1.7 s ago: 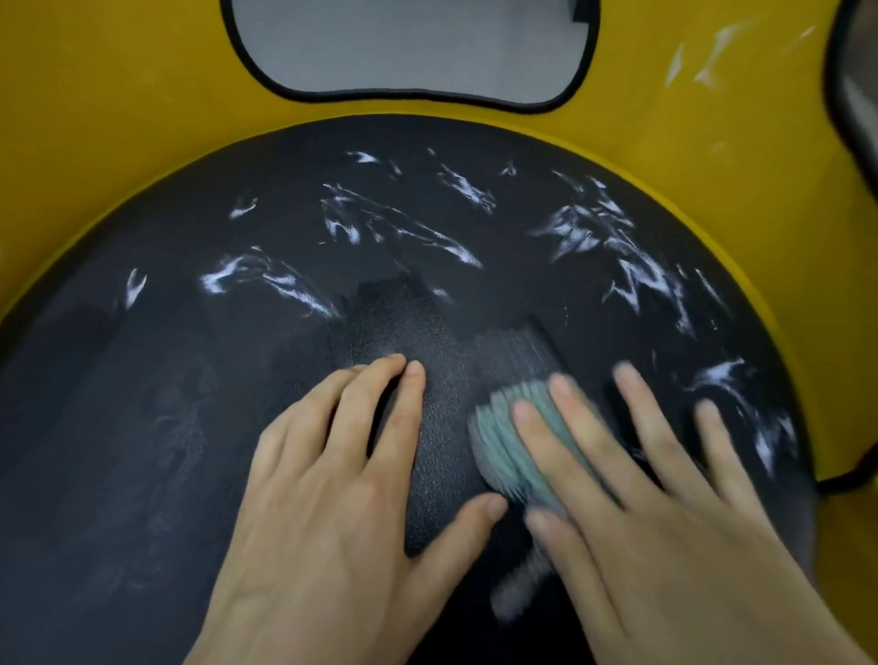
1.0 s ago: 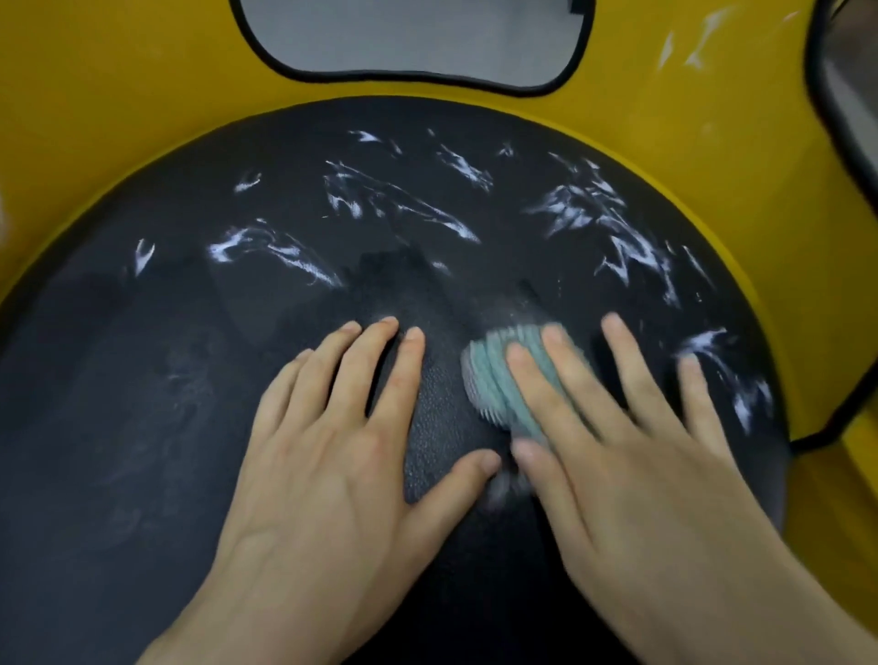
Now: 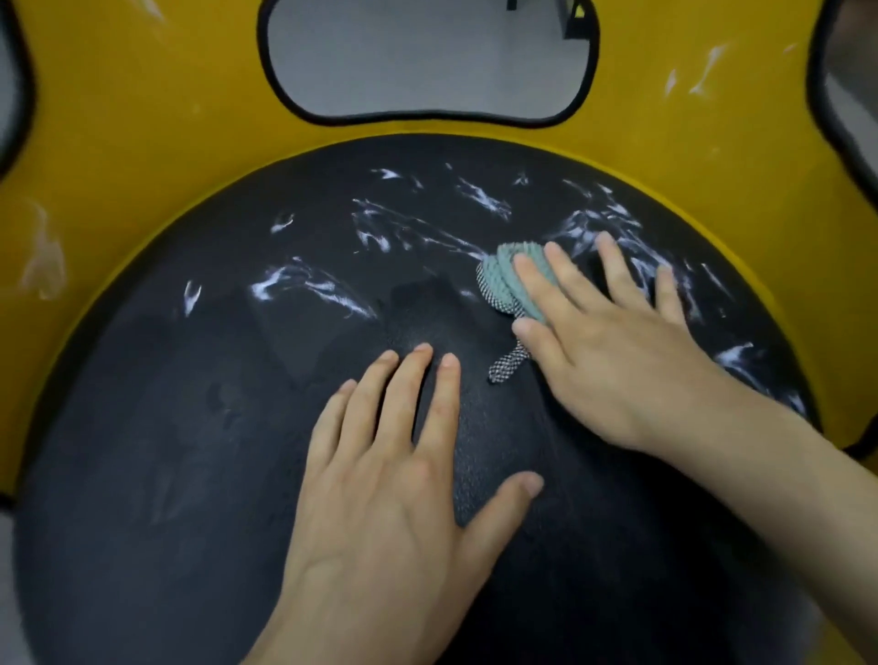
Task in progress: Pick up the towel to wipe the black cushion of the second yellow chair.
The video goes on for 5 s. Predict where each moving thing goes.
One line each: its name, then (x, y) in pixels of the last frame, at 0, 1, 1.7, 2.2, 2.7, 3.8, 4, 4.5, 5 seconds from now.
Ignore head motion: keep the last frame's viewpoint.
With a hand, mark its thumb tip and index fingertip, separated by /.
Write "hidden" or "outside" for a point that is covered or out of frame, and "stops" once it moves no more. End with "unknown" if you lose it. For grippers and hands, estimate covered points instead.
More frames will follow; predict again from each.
teal towel with checkered trim: (519, 287) (464, 323) (471, 319) (540, 290) (617, 431) (666, 430) (727, 450) (768, 532) (774, 554)
left hand: (519, 472)/(439, 374) (536, 476)/(436, 379) (552, 495)/(439, 378) (559, 510)/(442, 380) (577, 493)/(498, 391) (627, 466)/(596, 360) (633, 466)/(594, 357) (615, 465)/(580, 361) (618, 466)/(576, 356)
right hand: (527, 304)/(529, 238) (474, 344)/(461, 274) (481, 354)/(473, 279) (534, 311)/(545, 242) (619, 485)/(617, 394) (665, 487)/(649, 409) (749, 477)/(716, 420) (771, 602)/(778, 452) (783, 636)/(766, 476)

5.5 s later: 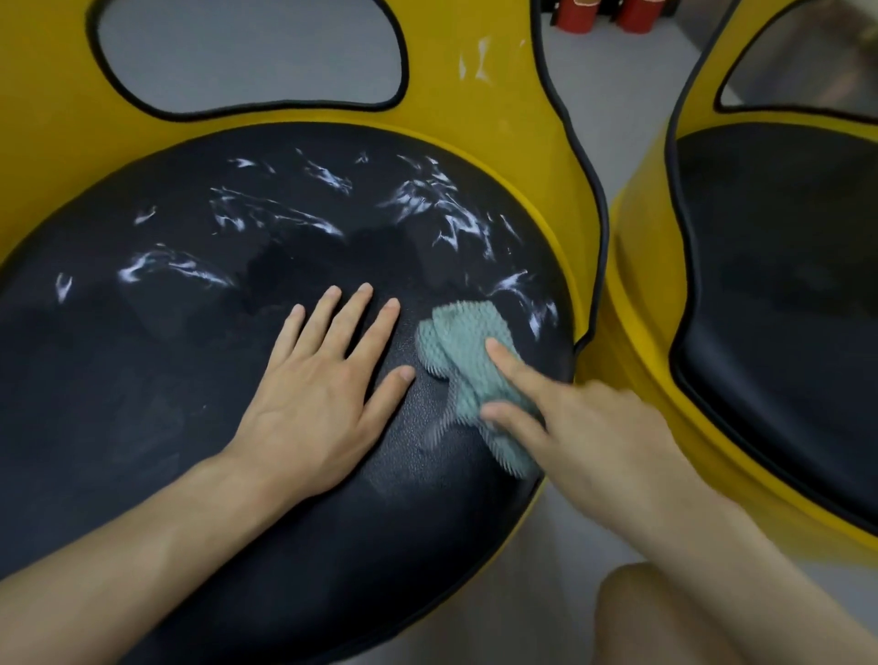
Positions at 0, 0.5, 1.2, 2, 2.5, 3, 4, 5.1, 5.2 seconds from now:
teal towel with checkered trim: (476, 373) (485, 396) (493, 424) (486, 389) (481, 363) (493, 375) (478, 375) (489, 380) (479, 303)
left hand: (405, 363)/(390, 295) (405, 363)/(391, 296) (406, 363)/(391, 295) (406, 362)/(391, 295) (406, 364)/(391, 297) (408, 364)/(393, 295) (404, 363)/(387, 288) (458, 392)/(383, 307) (458, 390)/(383, 305)
right hand: (476, 411)/(476, 327) (482, 454)/(481, 357) (501, 491)/(501, 424) (491, 426)/(459, 372) (482, 417)/(476, 328) (481, 436)/(477, 349) (474, 432)/(457, 351) (489, 400)/(470, 412) (467, 339)/(455, 273)

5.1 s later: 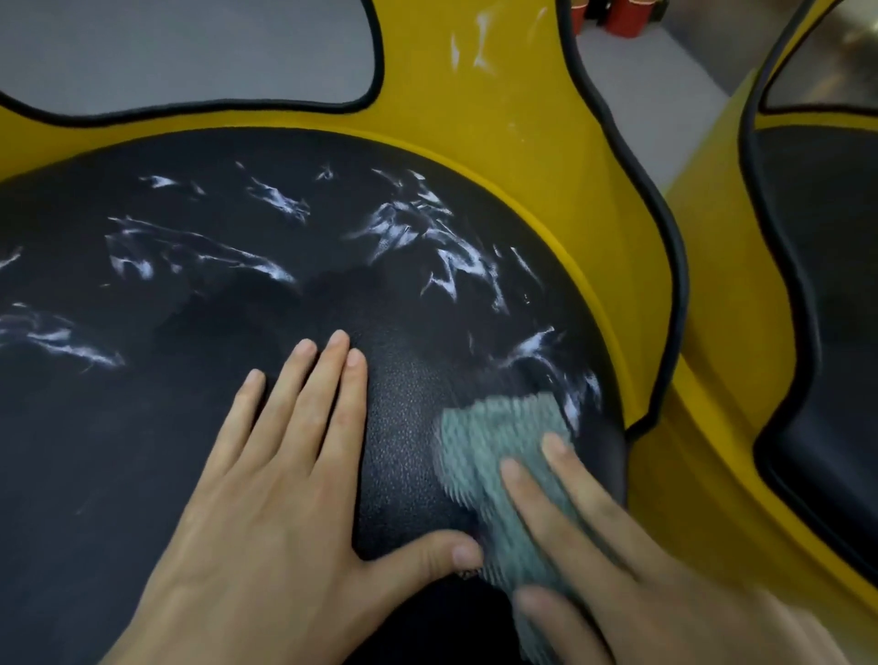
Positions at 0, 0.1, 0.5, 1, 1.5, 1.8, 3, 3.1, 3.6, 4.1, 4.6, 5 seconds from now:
teal towel with checkered trim: (510, 494) (499, 402) (490, 427) (508, 405) (493, 383) (506, 454) (525, 377) (531, 447) (546, 444) (548, 439) (542, 432) (537, 380)
left hand: (468, 531)/(355, 380) (468, 529)/(354, 378) (467, 520)/(360, 367) (492, 504)/(376, 308) (466, 479)/(375, 324) (475, 481)/(390, 299) (485, 489)/(398, 333) stops
right hand: (516, 542)/(482, 535) (484, 467)/(459, 349) (480, 480)/(452, 364) (489, 455)/(494, 335) (478, 463)/(481, 342) (501, 539)/(505, 417) (498, 451)/(521, 350) (503, 527)/(524, 427) (495, 536)/(536, 399) (502, 526)/(534, 394) (498, 504)/(526, 381) (496, 466)/(528, 348)

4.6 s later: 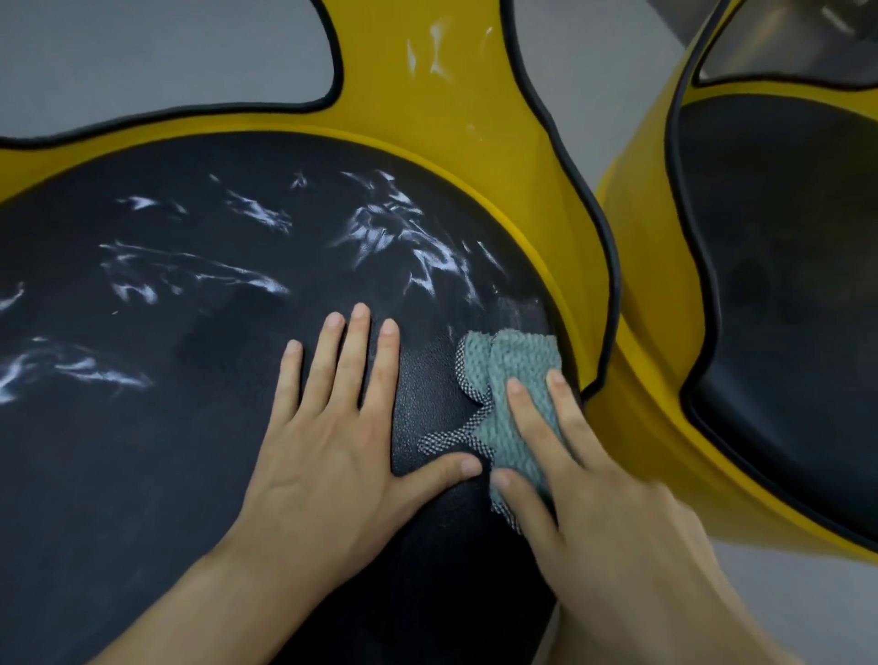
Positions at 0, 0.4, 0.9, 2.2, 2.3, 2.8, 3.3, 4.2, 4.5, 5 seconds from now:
teal towel with checkered trim: (513, 406) (507, 364) (493, 351) (475, 341) (482, 382) (476, 405) (462, 378) (446, 354) (449, 358) (469, 310)
left hand: (474, 453)/(386, 330) (473, 452)/(386, 329) (474, 451)/(387, 330) (475, 450)/(388, 333) (475, 450)/(387, 331) (478, 455)/(382, 319) (477, 456)/(380, 312) (466, 458)/(373, 310) (469, 455)/(376, 321) (466, 455)/(378, 334)
right hand: (483, 464)/(498, 366) (479, 435)/(498, 338) (475, 407)/(491, 312) (468, 399)/(466, 312) (483, 440)/(480, 369) (478, 469)/(474, 393) (463, 432)/(462, 362) (442, 400)/(456, 331) (445, 420)/(455, 334) (447, 356)/(477, 280)

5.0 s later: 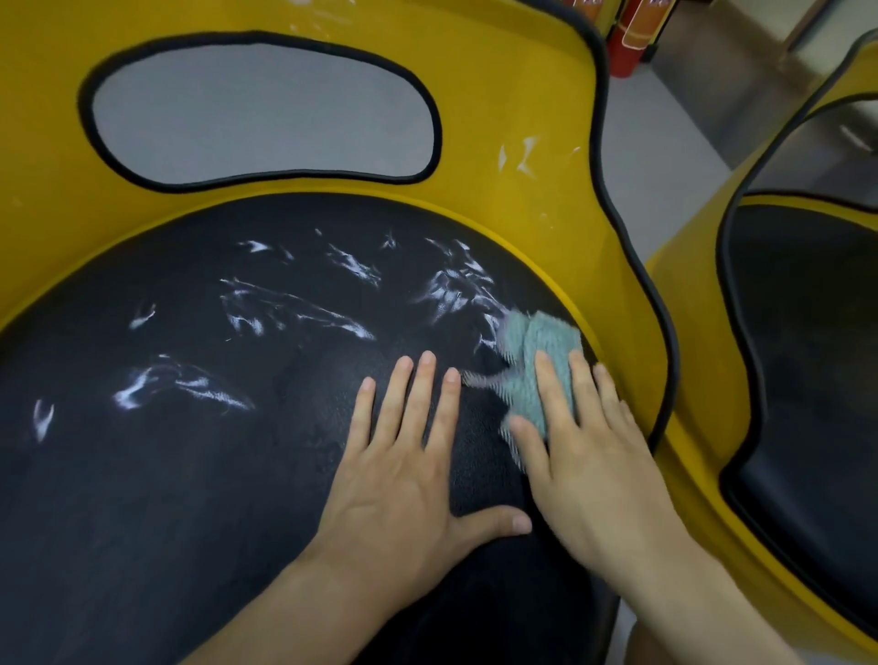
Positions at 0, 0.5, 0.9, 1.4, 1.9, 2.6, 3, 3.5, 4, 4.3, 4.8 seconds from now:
teal towel with checkered trim: (538, 376) (527, 338) (523, 354) (537, 392) (544, 394) (524, 342) (540, 407) (527, 340) (516, 298) (540, 386) (538, 385)
left hand: (528, 510)/(447, 385) (528, 509)/(447, 384) (529, 507)/(447, 382) (529, 509)/(448, 380) (531, 509)/(449, 377) (536, 509)/(452, 365) (532, 509)/(449, 377) (528, 507)/(446, 380) stops
right hand: (516, 416)/(545, 350) (513, 371)/(539, 316) (518, 375)/(534, 317) (532, 431)/(546, 361) (533, 434)/(551, 369) (516, 366)/(535, 316) (535, 450)/(548, 387) (510, 376)/(537, 321) (498, 326)/(526, 278) (523, 420)/(555, 353) (521, 433)/(551, 357)

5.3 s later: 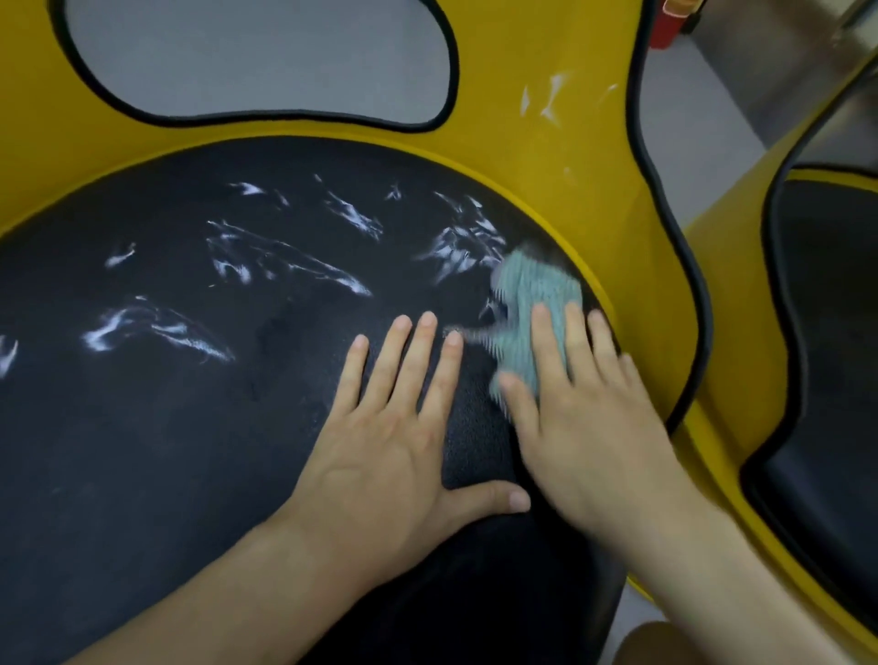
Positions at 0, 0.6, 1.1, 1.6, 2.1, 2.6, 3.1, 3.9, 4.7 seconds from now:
teal towel with checkered trim: (532, 324) (522, 321) (511, 282) (536, 371) (520, 321) (496, 231) (524, 372) (535, 393) (519, 382)
left hand: (529, 485)/(447, 342) (530, 487)/(446, 341) (532, 488)/(447, 340) (526, 489)/(443, 355) (526, 489)/(440, 357) (533, 485)/(444, 318) (527, 489)/(442, 357) (530, 501)/(443, 348) (511, 478)/(418, 345)
right hand: (512, 370)/(545, 306) (499, 371)/(533, 301) (481, 317)/(523, 253) (518, 407)/(523, 332) (497, 374)/(532, 301) (469, 241)/(517, 195) (501, 427)/(528, 390) (513, 461)/(533, 396) (477, 416)/(518, 347)

